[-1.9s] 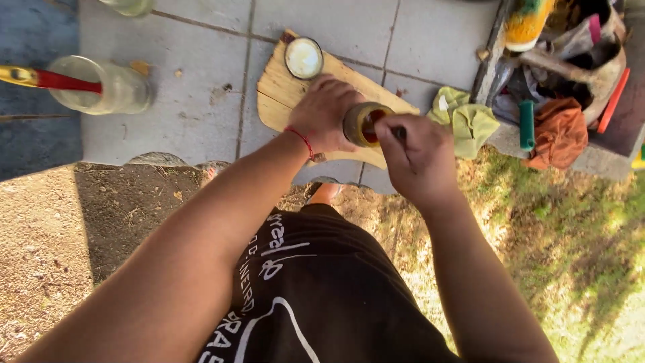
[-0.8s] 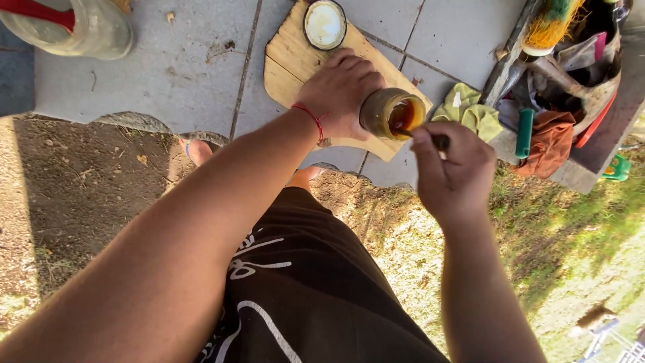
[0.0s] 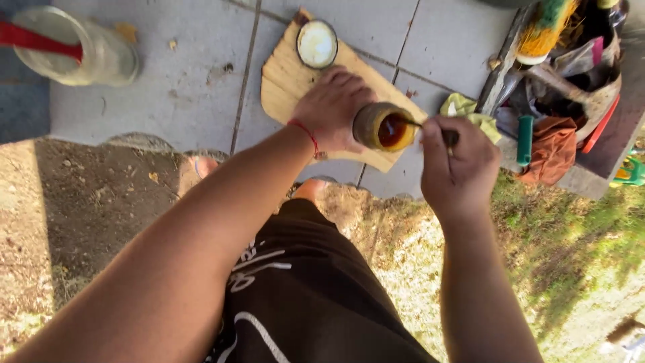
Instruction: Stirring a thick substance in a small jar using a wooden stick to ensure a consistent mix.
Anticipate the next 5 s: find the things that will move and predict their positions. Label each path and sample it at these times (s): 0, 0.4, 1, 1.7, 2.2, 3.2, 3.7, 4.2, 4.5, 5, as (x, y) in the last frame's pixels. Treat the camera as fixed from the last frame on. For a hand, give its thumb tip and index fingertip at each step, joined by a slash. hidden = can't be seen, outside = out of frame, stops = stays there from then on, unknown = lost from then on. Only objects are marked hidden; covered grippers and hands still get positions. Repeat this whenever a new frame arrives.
thin dark stirring stick: (422, 126) (411, 145) (417, 143) (406, 145) (424, 131) (415, 137) (424, 133) (418, 137) (415, 126) (419, 142)
right hand: (428, 123)/(422, 135) (415, 137)/(413, 142) (424, 136)/(420, 141) (401, 133)/(400, 137) (424, 126)/(421, 133) (426, 122)/(415, 136) (431, 124)/(423, 134) (418, 126)/(413, 131) (418, 126)/(416, 131) (419, 134)/(416, 141)

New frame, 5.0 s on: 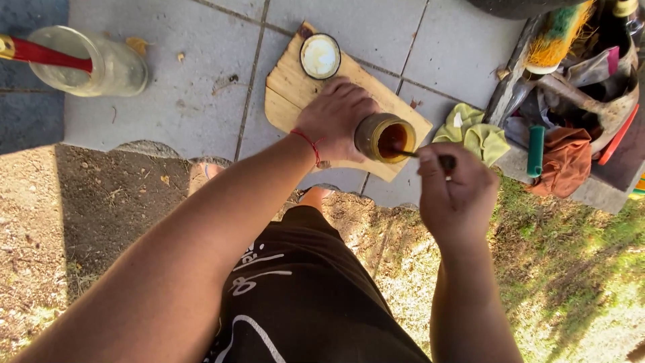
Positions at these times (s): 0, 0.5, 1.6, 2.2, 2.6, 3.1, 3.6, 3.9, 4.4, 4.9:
thin dark stirring stick: (419, 156) (417, 142) (418, 154) (417, 146) (412, 153) (425, 145) (415, 138) (424, 140) (432, 146) (432, 146)
right hand: (419, 148)/(417, 155) (425, 138)/(416, 143) (418, 142)/(413, 147) (418, 134)/(412, 144) (419, 144)/(414, 152) (428, 141)/(424, 149) (406, 137)/(405, 143) (420, 135)/(417, 139) (631, 269)/(567, 194) outside

